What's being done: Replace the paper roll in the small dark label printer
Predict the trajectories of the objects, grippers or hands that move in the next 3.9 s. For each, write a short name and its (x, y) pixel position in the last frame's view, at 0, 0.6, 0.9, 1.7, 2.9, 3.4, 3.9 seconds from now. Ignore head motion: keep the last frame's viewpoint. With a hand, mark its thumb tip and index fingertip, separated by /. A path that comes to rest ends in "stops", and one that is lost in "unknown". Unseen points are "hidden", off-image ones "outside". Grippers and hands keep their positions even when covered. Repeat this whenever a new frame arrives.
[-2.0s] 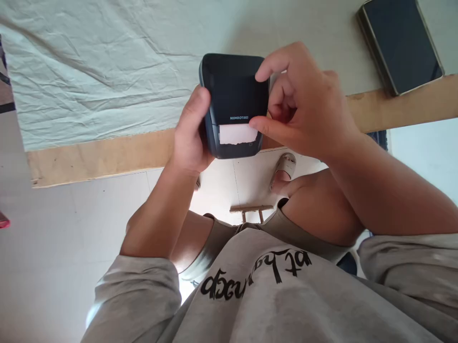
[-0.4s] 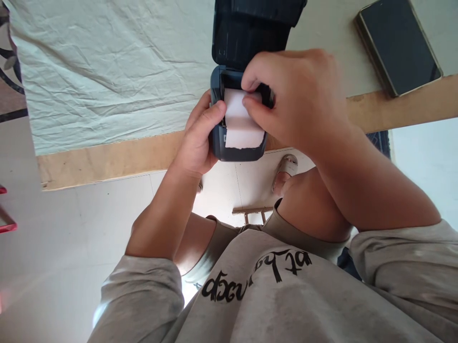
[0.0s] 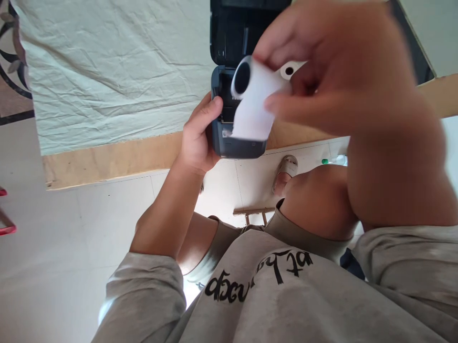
small dark label printer: (236, 100) (238, 101) (237, 102) (239, 104) (242, 100) (243, 93) (244, 95)
paper roll with wide black core: (258, 93) (346, 47) (332, 55) stops
paper roll with narrow core: (288, 71) (288, 71) (288, 71) (284, 92) (251, 80) (246, 107) (247, 111)
left hand: (219, 96)/(232, 98) (217, 94)/(234, 90) (216, 93)/(236, 90) (218, 94)/(240, 95) (225, 95)/(236, 84) (228, 104)/(235, 87) (241, 119)/(229, 78)
right hand: (272, 99)/(256, 62) (326, 66)/(333, 54) (325, 73)/(345, 12) (286, 108)/(283, 66) (251, 93)/(253, 83) (249, 123)/(251, 124) (300, 77)/(314, 6)

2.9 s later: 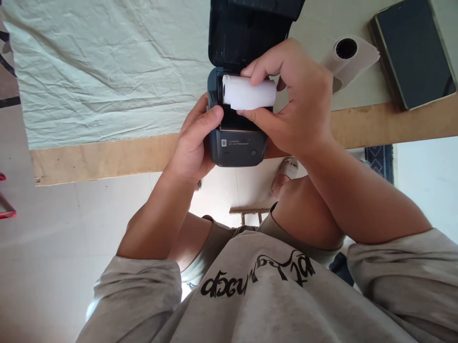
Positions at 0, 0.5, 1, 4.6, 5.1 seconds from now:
small dark label printer: (240, 110) (240, 102) (242, 104) (257, 101) (250, 104)
paper roll with narrow core: (249, 92) (242, 123) (244, 124) hidden hidden
left hand: (220, 103)/(233, 91) (223, 114)/(233, 94) (237, 132)/(228, 82) unknown
right hand: (250, 103)/(252, 93) (245, 136)/(248, 138) (306, 93)/(330, 10) (264, 123)/(279, 56) (254, 110)/(272, 60)

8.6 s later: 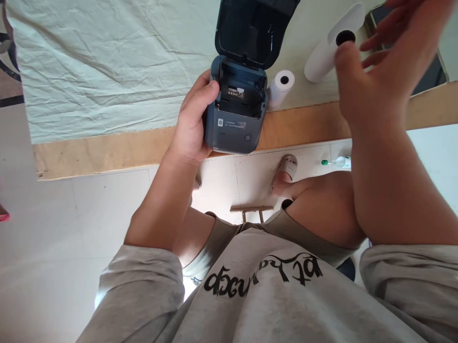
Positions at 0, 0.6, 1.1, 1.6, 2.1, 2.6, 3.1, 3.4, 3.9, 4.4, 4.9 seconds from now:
paper roll with wide black core: (329, 53) (310, 75) (325, 65) (329, 66) (323, 67) (269, 61) (238, 94) (241, 95) (237, 97) (241, 98) (239, 109)
left hand: (214, 77)/(231, 74) (215, 75)/(234, 75) (216, 75)/(237, 73) (217, 79)/(236, 65) (219, 77)/(237, 72) (226, 90)/(232, 70) (224, 92)/(231, 72) (224, 89)/(231, 72) (222, 96)/(232, 75) (217, 98)/(233, 74) (233, 111)/(229, 63)
right hand: (343, 62)/(374, 16) (295, 96)/(302, 73) (316, 87)/(323, 54) (327, 88)/(327, 50) (316, 93)/(315, 50) (276, 88)/(285, 53) (256, 91)/(253, 100) (259, 86)/(252, 76) (250, 93)/(242, 93) (256, 87)/(246, 81) (240, 125)/(240, 120)

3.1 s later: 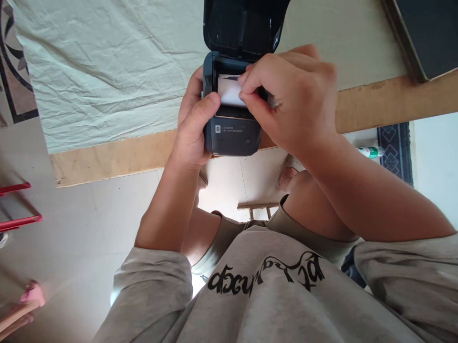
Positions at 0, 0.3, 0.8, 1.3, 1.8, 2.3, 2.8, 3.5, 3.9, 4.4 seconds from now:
paper roll with wide black core: (233, 91) (237, 92) (234, 95) (238, 95) (235, 108) (239, 113) hidden hidden hidden hidden
left hand: (217, 92)/(224, 69) (216, 89)/(223, 69) (216, 97)/(226, 71) (210, 99)/(227, 70) (229, 111)/(221, 59) (231, 128)/(219, 56) (222, 105)/(220, 67) (221, 107)/(225, 71) (225, 103)/(234, 73) unknown
right hand: (253, 88)/(250, 97) (255, 82)/(248, 71) (246, 90)/(238, 90) (252, 83)/(242, 77) (237, 126)/(237, 120) (308, 26)/(279, 18) (253, 113)/(240, 86) (263, 112)/(246, 79) (291, 149)/(265, 148) (336, 126)/(321, 117)

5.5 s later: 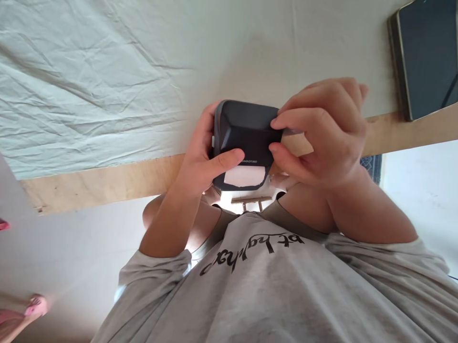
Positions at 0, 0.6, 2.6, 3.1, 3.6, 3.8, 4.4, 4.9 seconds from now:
small dark label printer: (245, 143) (248, 138) (248, 127) (249, 126) (251, 126) (251, 126) (251, 127) (247, 133)
paper roll with wide black core: hidden hidden (417, 53) (358, 75) (381, 85) stops
paper roll with narrow core: (294, 124) (294, 124) (294, 124) (294, 124) (295, 118) (301, 115) (298, 106) (268, 119)
left hand: (246, 152)/(237, 113) (219, 125)/(235, 110) (227, 126)/(242, 118) (228, 125)/(245, 117) (230, 128)/(241, 119) (231, 126)/(244, 116) (229, 126)/(244, 119) (231, 129)/(242, 118)
right hand: (275, 145)/(280, 126) (275, 153)/(278, 123) outside/(401, 14) (339, 100)/(373, 42) (284, 133)/(289, 106) (294, 128)/(300, 99) (297, 125)/(312, 86) (279, 136)/(273, 126)

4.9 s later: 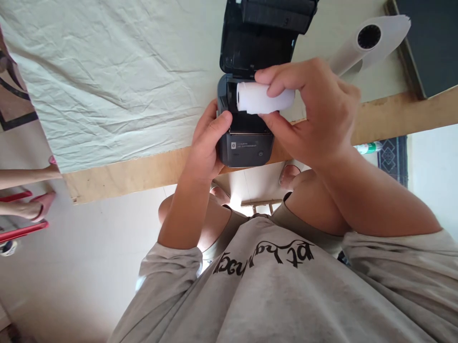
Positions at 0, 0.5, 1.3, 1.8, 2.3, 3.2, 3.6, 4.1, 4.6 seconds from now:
small dark label printer: (246, 114) (247, 114) (249, 110) (251, 110) (251, 121) (250, 121) (257, 116) (257, 109) (251, 106)
paper roll with narrow core: (264, 97) (246, 112) (252, 123) (254, 129) hidden hidden (255, 139) (257, 120) (272, 119)
left hand: (230, 110)/(242, 101) (233, 113)/(244, 105) (249, 134)/(239, 95) (254, 143)/(231, 79) (243, 128)/(236, 89) (216, 102)/(241, 112) (224, 102)/(246, 96) (234, 108)/(248, 103) (229, 106)/(240, 91)
right hand: (276, 113)/(267, 99) (259, 111)/(259, 117) (253, 138)/(253, 114) (299, 107)/(331, 25) (265, 125)/(261, 81) (264, 144)/(259, 85) (283, 126)/(291, 80) (278, 109)/(271, 104) (283, 120)/(269, 99)

